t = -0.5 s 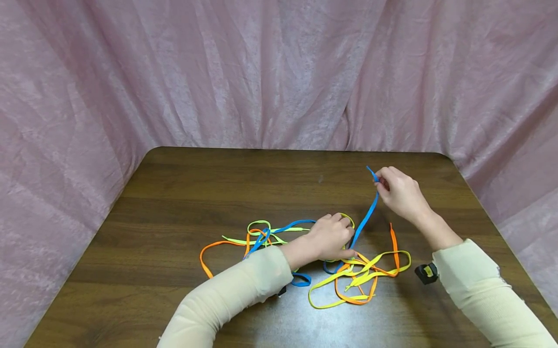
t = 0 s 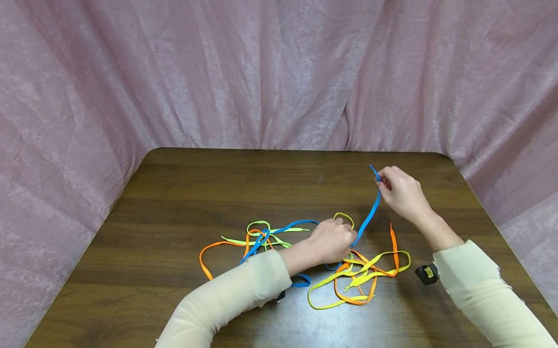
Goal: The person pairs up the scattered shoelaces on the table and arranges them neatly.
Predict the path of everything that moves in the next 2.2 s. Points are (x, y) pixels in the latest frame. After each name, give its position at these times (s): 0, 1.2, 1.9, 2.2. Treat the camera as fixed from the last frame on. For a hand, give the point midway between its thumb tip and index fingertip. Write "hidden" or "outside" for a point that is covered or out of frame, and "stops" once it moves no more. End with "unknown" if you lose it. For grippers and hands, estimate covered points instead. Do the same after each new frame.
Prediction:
blue shoelace: (356, 242) (315, 220) (303, 211) (303, 210)
left hand: (344, 243) (296, 224) (264, 217) (252, 217)
right hand: (376, 182) (392, 191) (402, 195) (405, 199)

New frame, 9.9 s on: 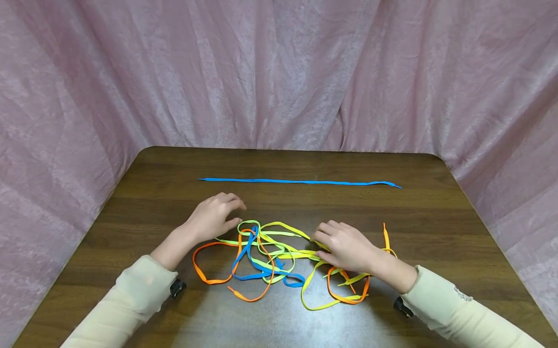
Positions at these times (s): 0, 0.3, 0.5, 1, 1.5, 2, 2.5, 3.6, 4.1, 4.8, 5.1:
blue shoelace: (265, 274) (265, 274) (265, 274) (266, 273) (275, 268) (288, 257) (287, 253) (282, 232) (287, 223) (289, 217) (291, 215)
left hand: (241, 216) (249, 226) (253, 232) (266, 245) (277, 257) (280, 259) (270, 255) (243, 238) (228, 229) (205, 220) (194, 218)
right hand: (312, 248) (301, 265) (297, 275) (296, 272) (300, 252) (302, 245) (307, 247) (340, 225) (356, 221) (379, 215) (386, 213)

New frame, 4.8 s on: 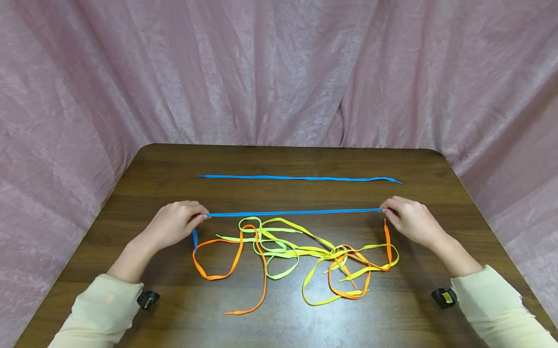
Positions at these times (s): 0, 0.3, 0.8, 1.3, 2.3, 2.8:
blue shoelace: (289, 213) (291, 211) (291, 211) (291, 214) (295, 210) (300, 199)
left hand: (206, 217) (194, 214) (178, 213) (174, 215) (179, 209) (186, 195)
right hand: (379, 211) (387, 209) (397, 210) (400, 211) (406, 209) (410, 201)

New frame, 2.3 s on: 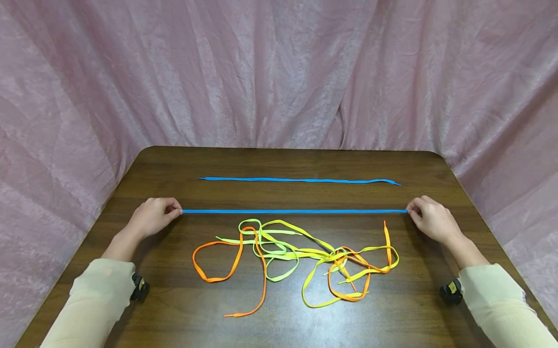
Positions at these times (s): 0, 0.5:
blue shoelace: (295, 212) (299, 201)
left hand: (179, 212) (187, 198)

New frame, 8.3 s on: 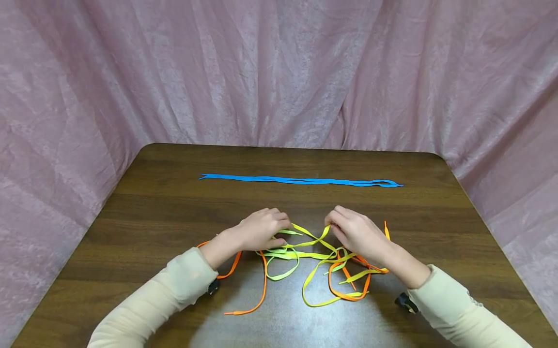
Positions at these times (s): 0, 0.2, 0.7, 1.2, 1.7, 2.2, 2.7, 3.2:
yellow shoelace: (318, 239) (318, 237) (319, 237) (314, 224) (313, 217) (312, 212) (312, 210) (312, 207)
left hand: (285, 236) (291, 242) (284, 243) (278, 234) (267, 225) (254, 224) (243, 219) (232, 213)
right hand: (326, 226) (330, 219) (337, 213) (343, 214) (354, 210) (370, 206) (388, 204) (402, 204)

